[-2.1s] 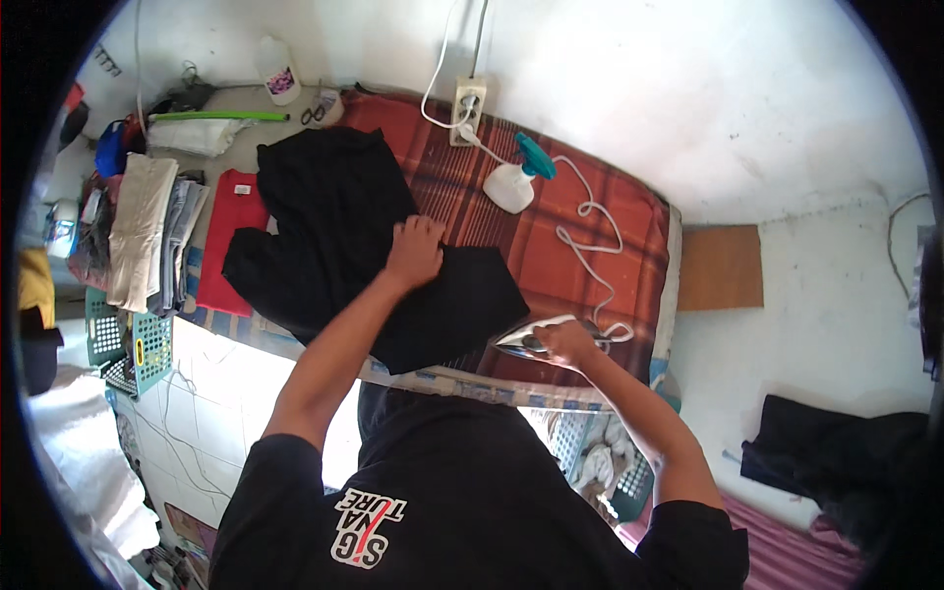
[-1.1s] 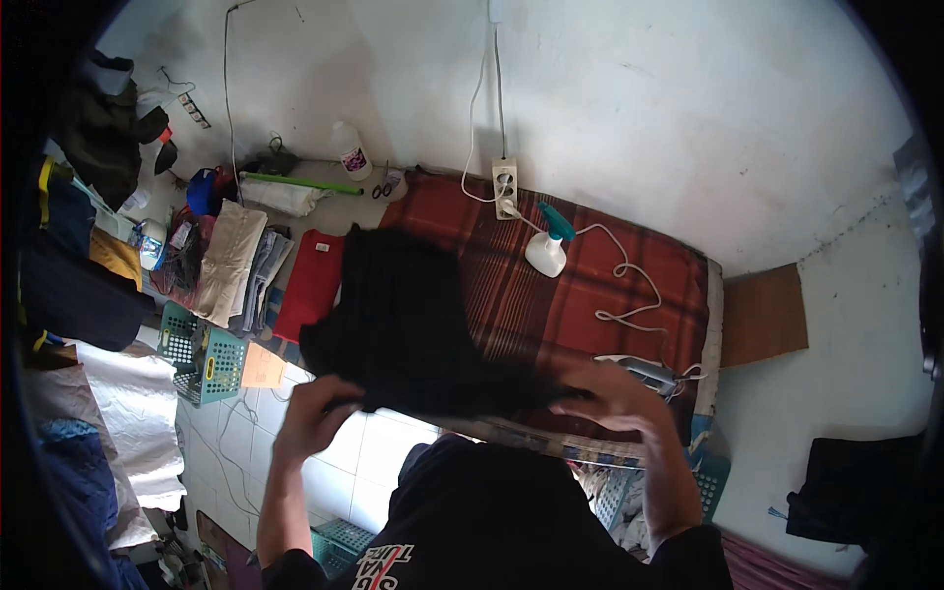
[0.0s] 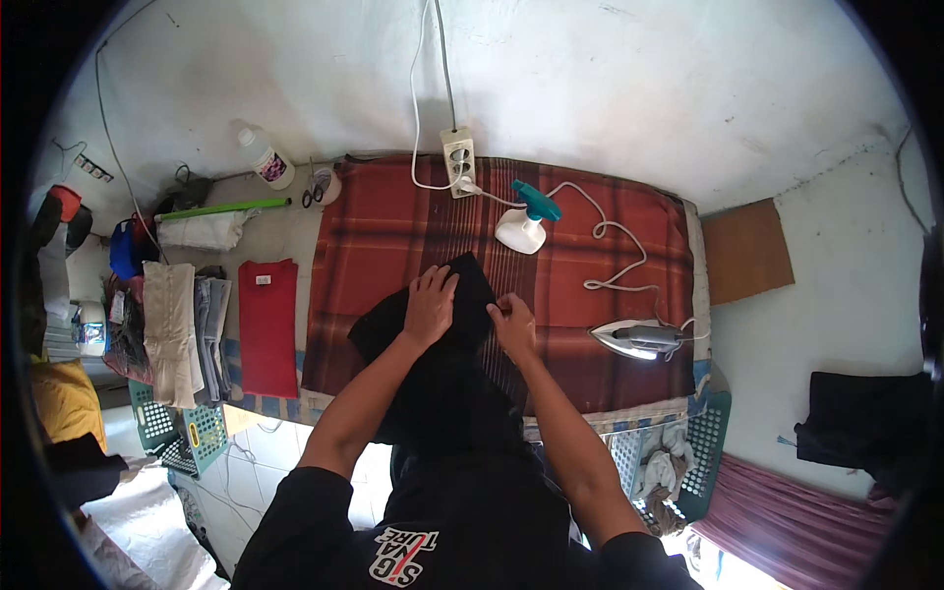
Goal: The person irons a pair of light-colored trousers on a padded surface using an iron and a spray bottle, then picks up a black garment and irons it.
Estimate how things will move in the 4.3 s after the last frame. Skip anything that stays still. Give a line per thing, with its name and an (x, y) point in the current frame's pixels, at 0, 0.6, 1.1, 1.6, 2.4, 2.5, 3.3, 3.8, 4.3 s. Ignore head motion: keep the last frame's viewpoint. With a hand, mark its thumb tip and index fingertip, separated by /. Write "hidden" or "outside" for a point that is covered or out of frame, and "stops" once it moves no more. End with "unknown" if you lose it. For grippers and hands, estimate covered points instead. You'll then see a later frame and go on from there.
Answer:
black garment: (435, 361) (440, 355) (442, 352) (438, 351) (434, 355) (434, 353) (422, 355) (415, 355) (412, 353)
white spray bottle with teal trigger: (524, 223) (524, 223) (524, 223) (516, 222) (545, 319) (541, 311) (631, 189) stops
left hand: (450, 294)/(453, 275) (459, 259)/(456, 256) (457, 251)/(454, 248) (378, 320)/(365, 309) (371, 341)/(356, 340) (371, 337)/(355, 338) (341, 328)/(331, 322) (340, 336)/(331, 333) (336, 335)/(327, 334)
right hand: (492, 305)/(502, 304) (496, 311)/(505, 314) (502, 301)/(511, 291) (504, 214)/(509, 197) (491, 279)/(508, 289) (487, 273)/(504, 283) (630, 163)/(637, 168) (510, 261)/(514, 255) (428, 244)/(429, 231)

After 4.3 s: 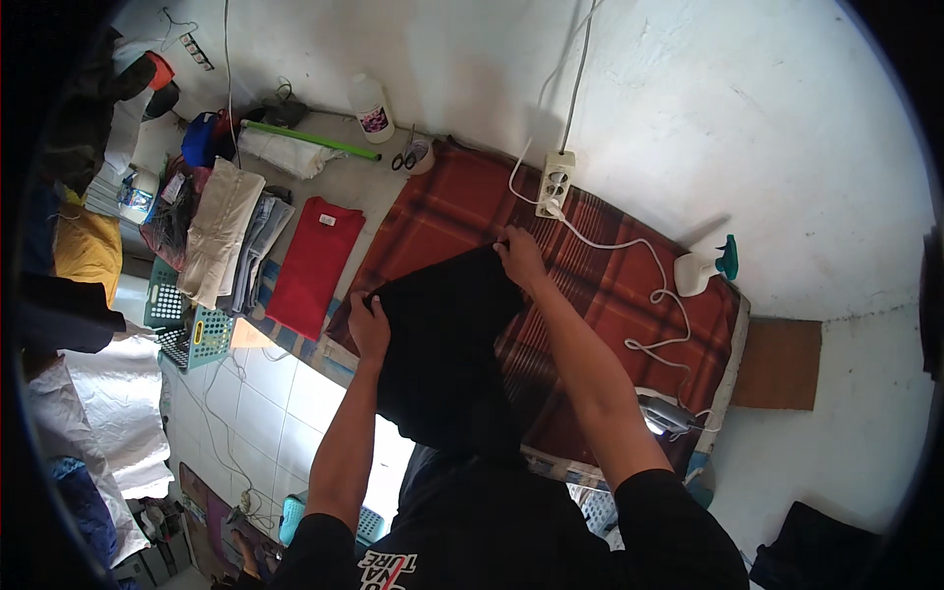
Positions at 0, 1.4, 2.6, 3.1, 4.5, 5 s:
gray electric iron: (664, 416) (664, 416) (493, 293) (485, 289) (483, 259) (506, 263)
left hand: (378, 298)/(369, 293) (481, 246)/(480, 241) (434, 271)/(422, 268) stops
right hand: (496, 248)/(502, 236) (527, 299)/(534, 288) (488, 296)/(508, 288) (481, 302)/(499, 292) (475, 257)/(494, 246) (497, 257)/(516, 249)

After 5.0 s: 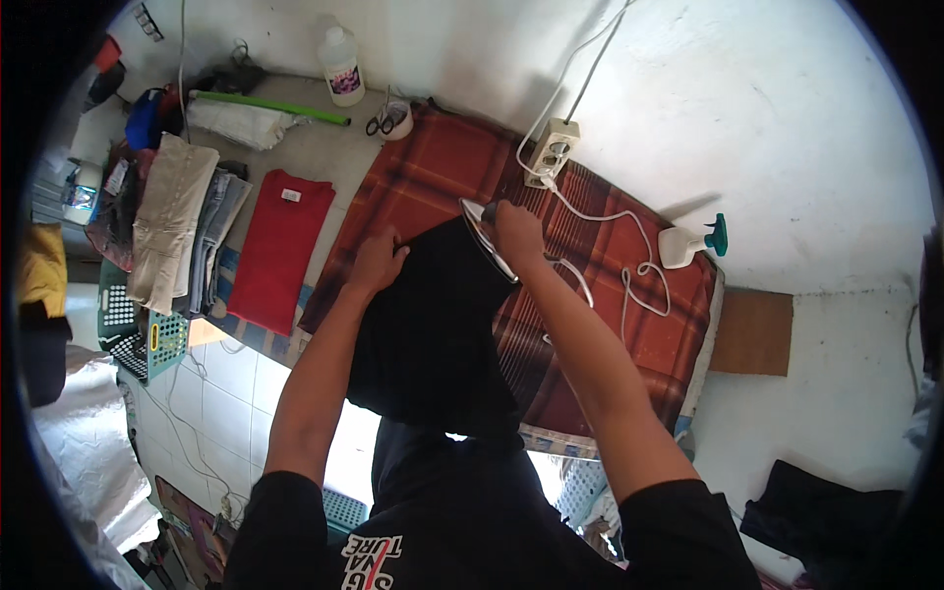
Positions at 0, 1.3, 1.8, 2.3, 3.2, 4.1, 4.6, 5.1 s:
black garment: (435, 324) (681, 401) (447, 290) (449, 307) (455, 314) (475, 326) (533, 299) (465, 297)
gray electric iron: (494, 236) (657, 363) stops
right hand: (481, 229)/(502, 220) (542, 375)/(572, 345) (724, 225)/(725, 204) (561, 397)/(563, 379) (583, 378)/(582, 372) (617, 341)/(614, 333) (653, 317)/(649, 311) (545, 396)/(547, 390)

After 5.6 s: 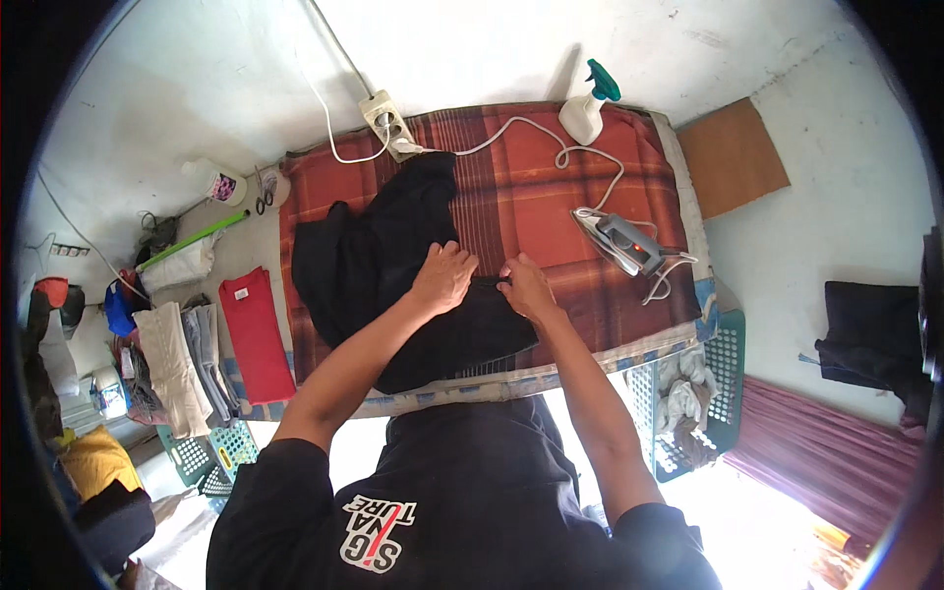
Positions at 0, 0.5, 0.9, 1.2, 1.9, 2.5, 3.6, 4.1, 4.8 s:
gray electric iron: (619, 242) (619, 242) (619, 242) (619, 242) (511, 330) (477, 301) (504, 335) (472, 303) (473, 317)
left hand: (468, 281)/(473, 265) (464, 281)/(461, 272) (459, 276)/(462, 266) (478, 306)/(485, 275) (463, 274)/(459, 254) (449, 265)/(447, 260) (446, 263)/(448, 253) stops
right hand: (500, 283)/(506, 271) (500, 276)/(507, 269) (476, 310)/(483, 278) (495, 299)/(513, 263) (508, 322)/(532, 317) (477, 300)/(499, 302) (505, 361)/(510, 345) (476, 307)/(500, 307) (476, 314)/(495, 308)

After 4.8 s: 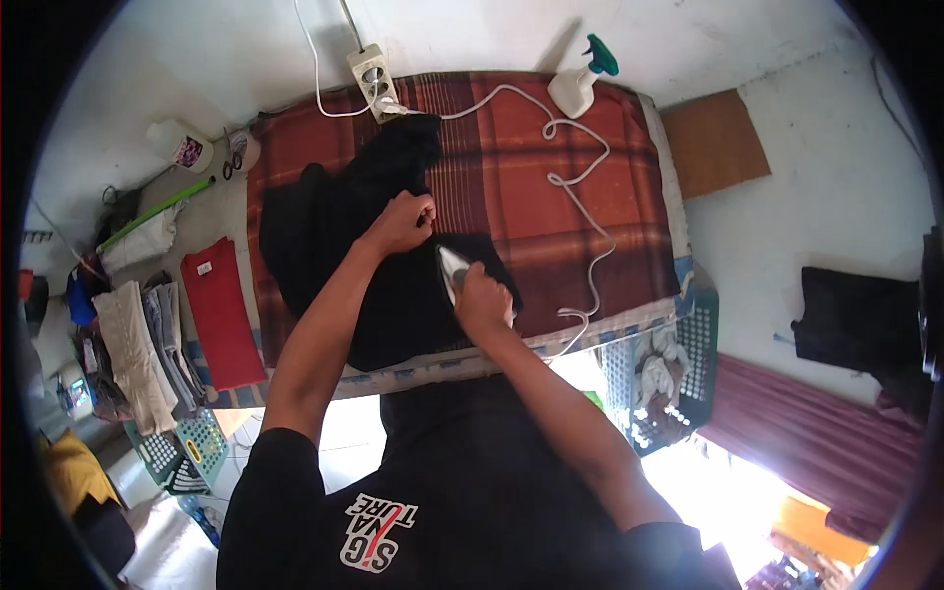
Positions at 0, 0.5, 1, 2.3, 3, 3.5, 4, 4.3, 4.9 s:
black garment: (376, 258) (376, 258) (376, 258) (387, 262) (380, 240) (366, 389) (394, 295) stops
gray electric iron: (465, 285) (591, 239) (612, 233) stops
white spray bottle with teal trigger: (578, 86) (578, 86) (569, 96) (528, 132) (543, 126) stops
left hand: (427, 224)/(430, 213) (503, 304)/(475, 270) (513, 349)/(492, 318) (419, 339)/(415, 331) (426, 293)/(420, 281) (259, 495)/(249, 468) (301, 256)/(298, 248) (308, 256)/(300, 243) (471, 221)/(448, 181)
right hand: (459, 284)/(479, 278) (575, 221)/(595, 209) (556, 64)/(558, 64) (513, 101)/(517, 95) (477, 277)/(477, 243) (620, 389)/(610, 363) (496, 185)/(500, 173) (474, 271)/(466, 245) (533, 111)/(544, 92)

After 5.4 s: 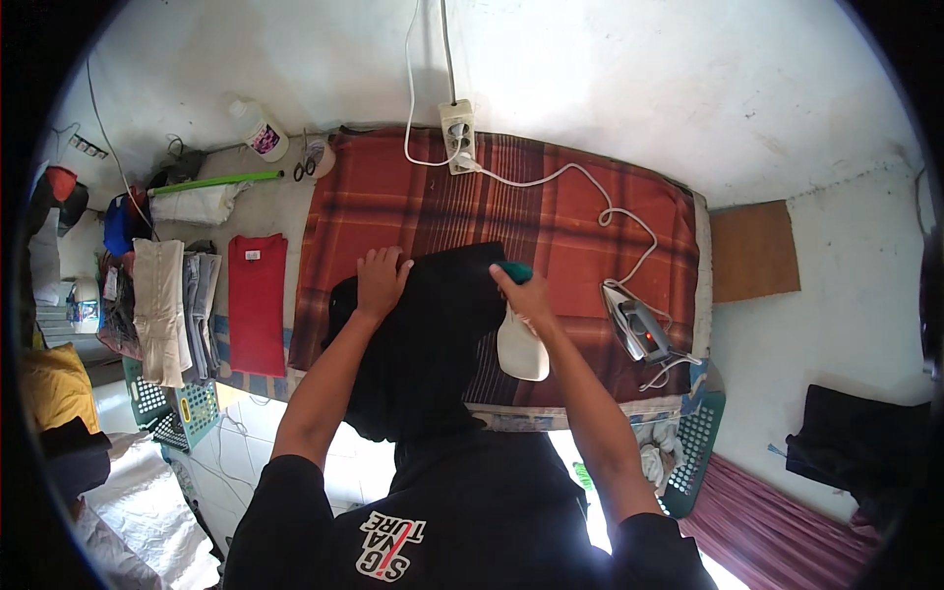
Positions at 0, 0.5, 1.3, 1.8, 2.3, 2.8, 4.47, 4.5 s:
gray electric iron: (636, 323) (636, 323) (627, 320) (477, 303) (477, 293) (471, 276) (482, 332) (483, 326)
white spray bottle with teal trigger: (521, 332) (564, 292) (577, 206) stops
left hand: (408, 260)/(401, 249) (404, 259)/(395, 257) (435, 257)/(422, 251) (434, 249)/(423, 248) (433, 248)/(420, 247) (476, 367)/(475, 354) (408, 271)/(397, 266) (408, 269)/(397, 265)
right hand: (495, 269)/(501, 284) (541, 237)/(548, 240) (619, 312)/(638, 304) (469, 295)/(489, 288) (473, 289)/(494, 282) (470, 269)/(488, 256) (475, 333)/(493, 321) (477, 320)/(495, 308)

